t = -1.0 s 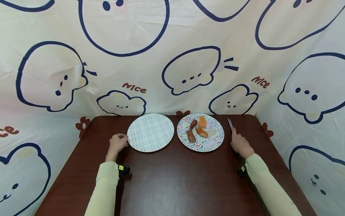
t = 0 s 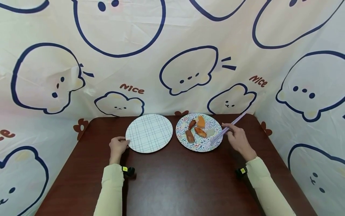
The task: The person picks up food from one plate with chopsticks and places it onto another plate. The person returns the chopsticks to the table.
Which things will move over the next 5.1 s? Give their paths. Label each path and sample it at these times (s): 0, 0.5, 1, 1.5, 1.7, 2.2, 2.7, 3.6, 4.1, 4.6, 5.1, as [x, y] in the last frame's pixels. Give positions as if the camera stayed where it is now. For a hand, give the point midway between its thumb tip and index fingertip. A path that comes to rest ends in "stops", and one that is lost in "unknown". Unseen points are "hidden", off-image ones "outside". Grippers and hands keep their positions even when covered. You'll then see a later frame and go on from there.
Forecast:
pair of lilac chopsticks: [230, 127] [230, 133] [224, 130] [222, 135] [218, 135] [209, 137] [205, 141] [203, 139] [202, 140] [204, 140] [205, 139]
right hand: [222, 128] [220, 126] [215, 129] [209, 132] [205, 133] [198, 134] [195, 143] [192, 140] [192, 140] [191, 137] [192, 136]

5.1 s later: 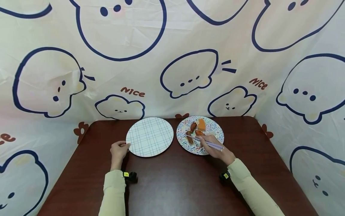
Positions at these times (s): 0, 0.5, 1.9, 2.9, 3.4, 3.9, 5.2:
pair of lilac chopsticks: [206, 142] [207, 143] [202, 149] [199, 147] [194, 145] [190, 146] [180, 145]
brown oblong piece of meat: [190, 137] [190, 138] [188, 133] [183, 131] [179, 130] [174, 130] [165, 133]
right hand: [193, 138] [195, 140] [191, 142] [186, 140] [182, 140] [177, 139] [167, 140]

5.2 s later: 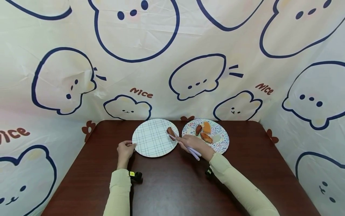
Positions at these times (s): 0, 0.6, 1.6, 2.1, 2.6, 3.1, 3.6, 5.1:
pair of lilac chopsticks: [186, 146] [184, 147] [182, 146] [186, 144] [202, 141] [210, 139] [210, 137] [206, 143]
right hand: [174, 141] [172, 142] [171, 143] [176, 142] [190, 138] [199, 137] [201, 137] [195, 137]

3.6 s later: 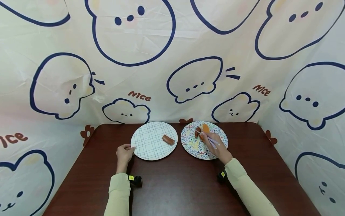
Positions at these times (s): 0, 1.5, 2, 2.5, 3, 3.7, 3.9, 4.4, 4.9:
pair of lilac chopsticks: [208, 139] [205, 145] [205, 145] [204, 146] [201, 146] [197, 147] [196, 147] [193, 147] [191, 147]
small reddish-brown chicken drumstick: [197, 132] [193, 131] [192, 131] [190, 130] [187, 129] [182, 129] [181, 129] [178, 130] [174, 131]
right hand: [200, 139] [194, 139] [194, 139] [193, 139] [190, 139] [185, 139] [185, 140] [182, 140] [179, 141]

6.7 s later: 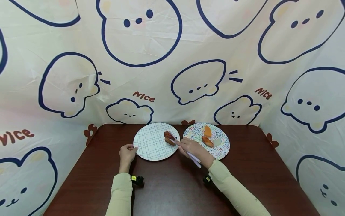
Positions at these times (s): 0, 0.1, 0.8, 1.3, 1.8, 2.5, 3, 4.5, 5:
pair of lilac chopsticks: [185, 151] [185, 151] [178, 154] [175, 156] [175, 156] [174, 155] [175, 156] [191, 154] [199, 153]
small reddish-brown chicken drumstick: [168, 135] [168, 136] [162, 142] [160, 144] [159, 144] [159, 144] [158, 146] stops
right hand: [173, 146] [172, 146] [165, 149] [162, 151] [162, 152] [161, 151] [161, 152] [179, 150] [186, 146]

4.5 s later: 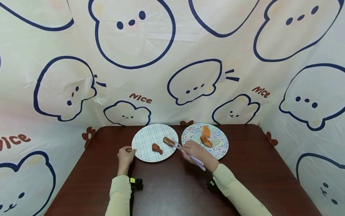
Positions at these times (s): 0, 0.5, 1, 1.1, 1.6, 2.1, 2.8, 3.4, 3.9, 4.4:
pair of lilac chopsticks: [189, 155] [197, 153] [212, 151] [213, 150] [221, 150] [223, 149] [221, 148] [222, 147] stops
right hand: [177, 150] [184, 147] [198, 143] [200, 143] [209, 147] [212, 147] [211, 146] [210, 145] [215, 148] [215, 149]

